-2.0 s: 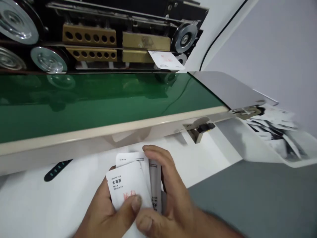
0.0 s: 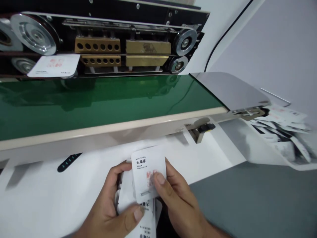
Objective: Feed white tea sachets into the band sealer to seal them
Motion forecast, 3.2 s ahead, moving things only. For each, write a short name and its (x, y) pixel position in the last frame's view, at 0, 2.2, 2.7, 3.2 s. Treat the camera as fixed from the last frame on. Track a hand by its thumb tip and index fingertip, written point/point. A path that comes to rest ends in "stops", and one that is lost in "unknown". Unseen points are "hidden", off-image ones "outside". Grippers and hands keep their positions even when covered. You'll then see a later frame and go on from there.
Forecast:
stack of white tea sachets: (136, 208) hidden (131, 193) (134, 200)
white tea sachet with red print: (150, 173) (184, 64) (168, 66) (168, 66)
right hand: (157, 172)/(147, 163) (193, 63)/(209, 45) (132, 237)/(139, 158) (141, 183)/(144, 163)

